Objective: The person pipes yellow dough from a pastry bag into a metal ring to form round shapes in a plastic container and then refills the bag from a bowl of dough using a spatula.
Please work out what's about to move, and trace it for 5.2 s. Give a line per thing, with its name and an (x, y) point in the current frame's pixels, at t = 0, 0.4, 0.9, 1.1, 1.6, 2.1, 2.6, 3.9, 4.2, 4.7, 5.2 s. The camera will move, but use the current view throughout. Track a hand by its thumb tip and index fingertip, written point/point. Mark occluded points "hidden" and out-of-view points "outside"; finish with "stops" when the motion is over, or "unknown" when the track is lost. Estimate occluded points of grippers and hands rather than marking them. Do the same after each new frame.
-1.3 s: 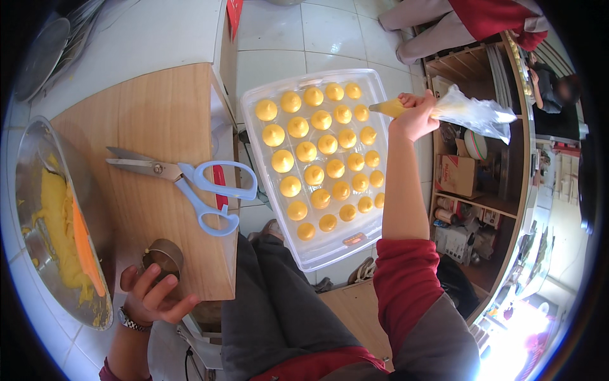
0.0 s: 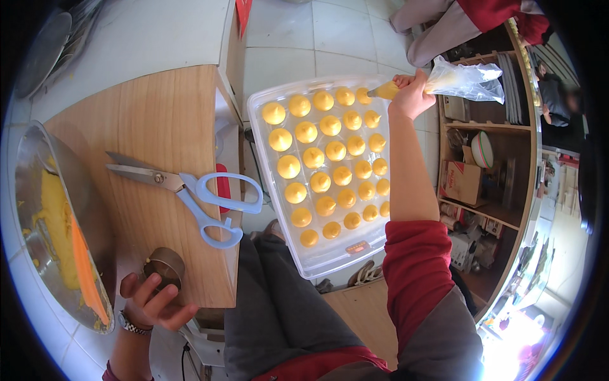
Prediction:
pastry bag with yellow dough: (430, 87) (438, 96) (457, 171) (465, 216) (441, 241) (439, 256) hidden hidden outside outside (122, 175)
steel mixing bowl of dough: (65, 227) (65, 227) (65, 227) (65, 227) (65, 227) (65, 227) (65, 227) (64, 227) (69, 224) (62, 229) (33, 214)
left hand: (191, 305)/(192, 305) (190, 306)/(192, 308) (192, 300)/(185, 299) (193, 300)/(183, 293) (195, 294)/(183, 289) (209, 299)/(193, 281) (234, 339)/(217, 352) (69, 287)/(68, 272) (64, 280)/(67, 264) (59, 279)/(55, 264) (52, 280)/(52, 269)
right hand: (418, 71)/(406, 85) (435, 82)/(426, 88) (460, 163)/(459, 152) (466, 205)/(471, 201) (450, 220)/(445, 241) (454, 226)/(451, 253) unknown

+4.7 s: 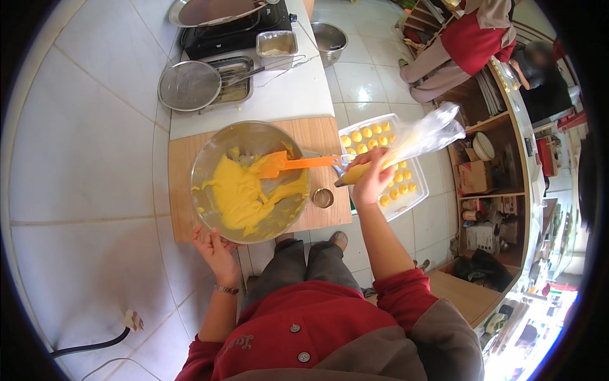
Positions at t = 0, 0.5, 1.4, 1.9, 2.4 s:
pastry bag with yellow dough: (392, 154) (291, 160) stops
steel mixing bowl of dough: (250, 183) (209, 178) stops
left hand: (213, 229)/(204, 224) (195, 237)/(188, 235) (368, 228)/(369, 224) (350, 194)/(344, 196) (347, 193)/(342, 196)
right hand: (370, 150)/(369, 154) (293, 174)/(301, 162) (442, 174)/(438, 176) (408, 167)/(410, 170) (408, 166)/(409, 169)

